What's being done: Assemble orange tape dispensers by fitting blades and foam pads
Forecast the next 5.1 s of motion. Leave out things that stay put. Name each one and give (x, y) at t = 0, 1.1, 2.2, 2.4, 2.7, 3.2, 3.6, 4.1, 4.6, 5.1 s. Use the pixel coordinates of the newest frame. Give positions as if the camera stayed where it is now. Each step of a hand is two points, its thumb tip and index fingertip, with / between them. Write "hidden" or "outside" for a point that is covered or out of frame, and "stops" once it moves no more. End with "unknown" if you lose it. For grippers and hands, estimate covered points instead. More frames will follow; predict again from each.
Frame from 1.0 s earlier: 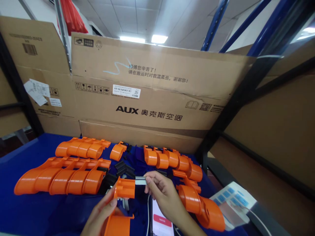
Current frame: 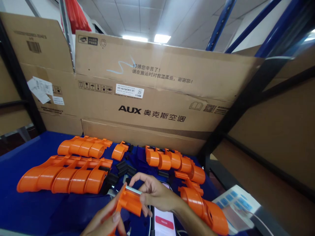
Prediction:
orange tape dispenser: (123, 211) (125, 218) (113, 217) (115, 217) (116, 217) (119, 219) (119, 218) (118, 218) (121, 218) (119, 220)
serrated metal blade: (133, 190) (130, 184) (116, 188) (117, 189) (119, 188) (122, 192) (122, 190) (122, 189) (125, 190) (127, 191)
black foam pad: hidden (130, 191) (115, 194) (117, 195) (118, 195) (122, 198) (121, 196) (121, 195) (124, 196) (125, 197)
small blue plastic side cap: hidden hidden hidden (141, 192) (144, 196) (147, 194) (143, 193) (140, 196) (135, 203) (136, 205)
left hand: (120, 206)/(125, 190) (125, 206)/(124, 180) (120, 198)/(114, 184) (122, 201)/(117, 185) (123, 198)/(118, 185) (128, 200)/(122, 187) (127, 198)/(121, 186) (127, 198)/(122, 186) (129, 199)/(125, 186) (130, 204)/(126, 181)
right hand: (139, 192)/(131, 185) (139, 197)/(136, 194) (136, 187)/(135, 181) (138, 192)/(137, 185) (140, 193)/(141, 182) (140, 200)/(142, 196) (140, 186)/(137, 185) (137, 193)/(141, 194) (135, 205)/(138, 212) (143, 208)/(143, 206)

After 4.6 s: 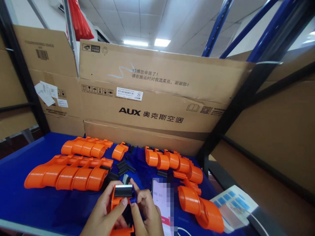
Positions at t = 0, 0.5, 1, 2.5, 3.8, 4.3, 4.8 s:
orange tape dispenser: (120, 212) (118, 214) (124, 221) hidden (124, 197) (132, 191) (130, 207)
serrated metal blade: (124, 186) (126, 187) hidden hidden (115, 193) (118, 183) (121, 174)
black foam pad: (124, 192) (124, 193) (127, 190) hidden hidden hidden (122, 179)
translucent blue plastic cover: hidden hidden hidden (133, 186) (143, 205) (137, 208) (132, 200)
left hand: (128, 194)/(124, 183) (129, 199)/(126, 178) (128, 203)/(134, 185) unknown
right hand: (133, 200)/(136, 207) (141, 201)/(141, 200) (136, 190)/(140, 189) (135, 202)/(139, 195) (140, 221)/(142, 184) (139, 220)/(139, 186) (157, 212)/(155, 184)

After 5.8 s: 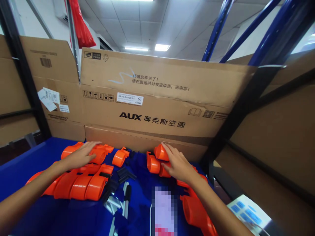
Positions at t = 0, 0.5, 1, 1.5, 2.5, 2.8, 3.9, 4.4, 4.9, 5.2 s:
orange tape dispenser: (98, 155) (100, 151) (123, 187) (111, 212) (114, 220) (114, 220) (114, 219) (103, 215) (117, 220) (113, 222)
serrated metal blade: hidden hidden hidden hidden (138, 192) (139, 188) (124, 182) (114, 177) (122, 183) (119, 183)
left hand: (96, 154)/(102, 142) (99, 157)/(108, 143) (115, 214)/(128, 179) (115, 181)/(115, 170) (119, 192)/(121, 180) (119, 194)/(122, 183) (119, 190)/(120, 173) (109, 184)/(112, 172) (122, 196)/(123, 179) (121, 198)/(122, 181)
right hand: (164, 161)/(162, 142) (164, 159)/(162, 142) (136, 161)/(135, 164) (125, 188)/(126, 195) (137, 191)/(135, 186) (140, 188)/(138, 183) (133, 185)/(131, 170) (132, 194)/(127, 191) (129, 193)/(125, 184) (124, 195)/(120, 183)

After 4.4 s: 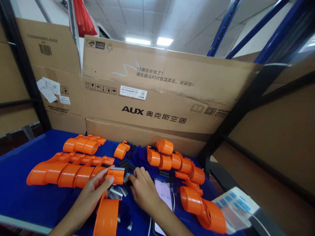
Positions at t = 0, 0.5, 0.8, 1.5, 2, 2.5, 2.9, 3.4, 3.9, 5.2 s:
orange tape dispenser: (109, 202) (122, 207) (119, 208) (108, 205) (111, 207) (113, 207) (116, 206) (116, 208) (124, 220) (88, 203)
serrated metal blade: (117, 168) (126, 174) (123, 174) (117, 170) (121, 174) (120, 173) (121, 172) (124, 174) hidden hidden
black foam pad: (128, 182) (128, 178) (125, 179) (116, 175) (119, 179) (119, 178) (121, 177) (123, 179) (128, 188) hidden
small blue plastic side cap: hidden hidden hidden hidden (134, 175) (135, 175) (130, 182) (129, 187) (132, 199) (87, 164)
left hand: (113, 175)/(115, 163) (126, 185)/(126, 170) (125, 188)/(125, 172) (113, 183)/(115, 169) (120, 184)/(121, 173) (122, 181)/(121, 174) (124, 181)/(123, 175) (126, 182)/(124, 173) (133, 205)/(135, 175) (90, 161)/(105, 165)
right hand: (134, 185)/(129, 181) (133, 183)/(128, 175) (128, 184)/(124, 174) (138, 189)/(135, 187) (134, 175)/(136, 172) (136, 177)/(135, 170) (129, 186)/(129, 185) (131, 195)/(132, 195) (135, 193)/(135, 178) (115, 189)/(115, 196)

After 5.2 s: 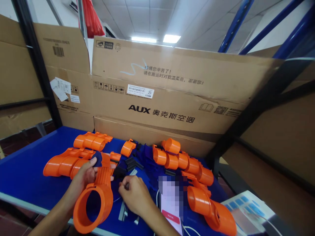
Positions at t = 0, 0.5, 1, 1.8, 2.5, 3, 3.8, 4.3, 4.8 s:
orange tape dispenser: (98, 195) (121, 198) (126, 199) (139, 196) (140, 176) (140, 179) (136, 176) (118, 143) (118, 145)
orange tape dispenser: (113, 158) (113, 158) (113, 158) (113, 158) (113, 158) (113, 158) (113, 158) (113, 158) (109, 170)
small blue plastic side cap: (97, 159) (120, 168) (125, 172) (128, 172) hidden hidden hidden hidden hidden
translucent blue plastic cover: hidden hidden (146, 186) (143, 179) (142, 191) (142, 197) (145, 166) hidden hidden
left hand: (100, 157)/(113, 161) (120, 167)/(126, 162) (127, 170)/(130, 164) (130, 172)/(128, 161) (133, 181)/(131, 166) (134, 185)/(129, 176) (128, 186)/(132, 159) (114, 149)/(122, 136) (105, 179)/(119, 162)
right hand: (123, 184)/(123, 192) (148, 178)/(150, 181) (147, 171)/(141, 177) (144, 188)/(143, 172) (147, 199)/(145, 174) (149, 202)/(148, 178) unknown

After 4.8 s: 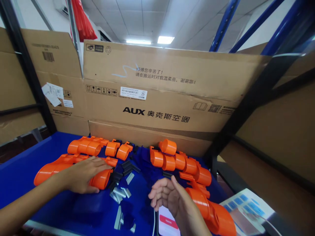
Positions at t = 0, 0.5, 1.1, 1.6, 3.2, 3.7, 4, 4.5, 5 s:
orange tape dispenser: (102, 176) (109, 183) (124, 202) (111, 208) (112, 208) (117, 207) (117, 208) (129, 211) (111, 204)
serrated metal blade: hidden hidden hidden hidden (139, 176) (141, 176) (141, 176) (136, 175) (120, 166)
left hand: (99, 186)/(113, 167) (100, 201)/(124, 177) (117, 182)/(119, 164) (116, 182)/(115, 171) (115, 181)/(114, 169) (121, 181)/(119, 168) (121, 181)/(119, 168) (130, 189)/(127, 171) (114, 175)/(111, 163)
right hand: (171, 175)/(154, 188) (157, 178)/(146, 182) (136, 161)/(132, 177) (132, 181)/(129, 181) (135, 173)/(137, 176) (139, 177)/(137, 173) (141, 176)/(138, 172) (142, 176)/(142, 161) (127, 186)/(125, 178)

